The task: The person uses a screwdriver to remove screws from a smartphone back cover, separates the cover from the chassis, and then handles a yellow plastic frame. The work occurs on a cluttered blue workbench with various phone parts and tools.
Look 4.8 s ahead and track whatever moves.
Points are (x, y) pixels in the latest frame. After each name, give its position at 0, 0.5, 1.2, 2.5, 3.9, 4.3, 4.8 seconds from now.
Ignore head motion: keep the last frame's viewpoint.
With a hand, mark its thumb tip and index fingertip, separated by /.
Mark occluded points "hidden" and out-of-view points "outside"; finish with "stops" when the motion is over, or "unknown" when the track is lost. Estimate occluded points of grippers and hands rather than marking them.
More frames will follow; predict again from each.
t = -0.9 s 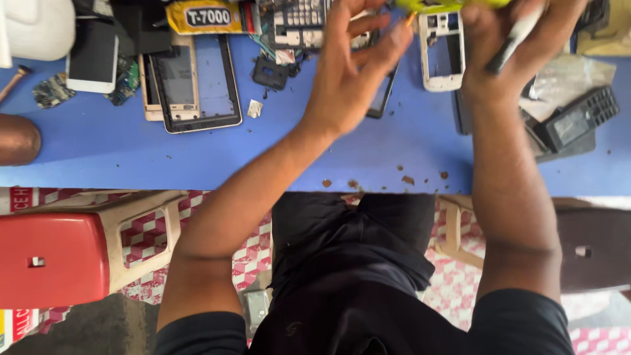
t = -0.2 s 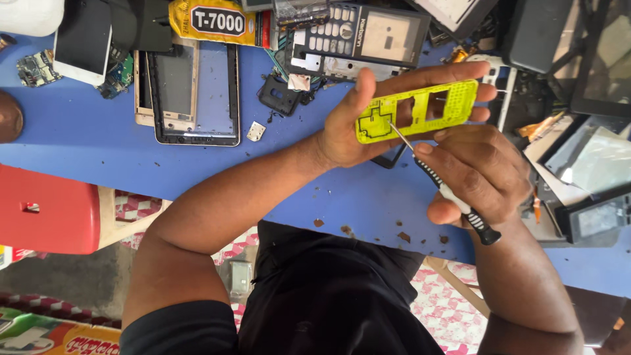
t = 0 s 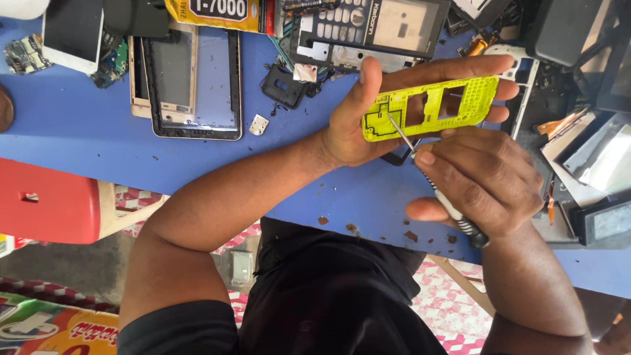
yellow plastic phone frame: (430, 108) (433, 103) (441, 99) (437, 94) (440, 93) stops
black and white screwdriver: (442, 195) (471, 174) (465, 168) (489, 167) (445, 188) (473, 174) (542, 146)
left hand: (361, 66)/(478, 77) (358, 69)/(477, 71) (361, 50)/(485, 66) (368, 87)/(489, 51) (365, 104)/(474, 58) (363, 99)/(477, 63) (373, 88)/(481, 64)
right hand: (406, 201)/(424, 155) (451, 140)/(463, 125) (432, 136)/(437, 117) (462, 129)/(474, 110) (428, 144)/(425, 130) (448, 140)/(449, 121) (522, 106)/(526, 86)

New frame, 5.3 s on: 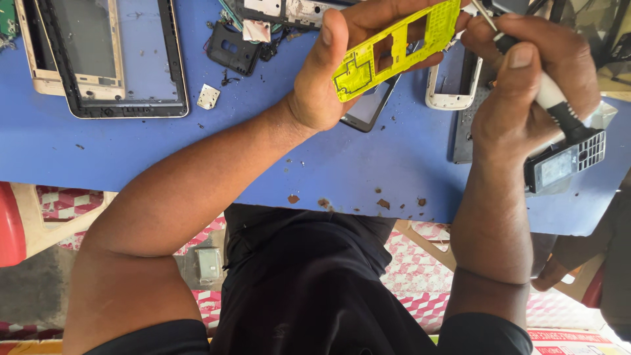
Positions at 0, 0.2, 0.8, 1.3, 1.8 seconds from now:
yellow plastic phone frame: (398, 48) (399, 46) (390, 38) (388, 26) (382, 35)
black and white screwdriver: (540, 81) (519, 86) (467, 107) (417, 147) (406, 162)
left hand: (325, 21)/(439, 9) (323, 25)/(432, 12) (342, 68)/outside (338, 72)/outside (317, 67)/(408, 4)
right hand: (524, 57)/(510, 31) (503, 53)/(502, 27) (444, 70)/(438, 56) (389, 105)/(382, 94) (381, 124)/(373, 113)

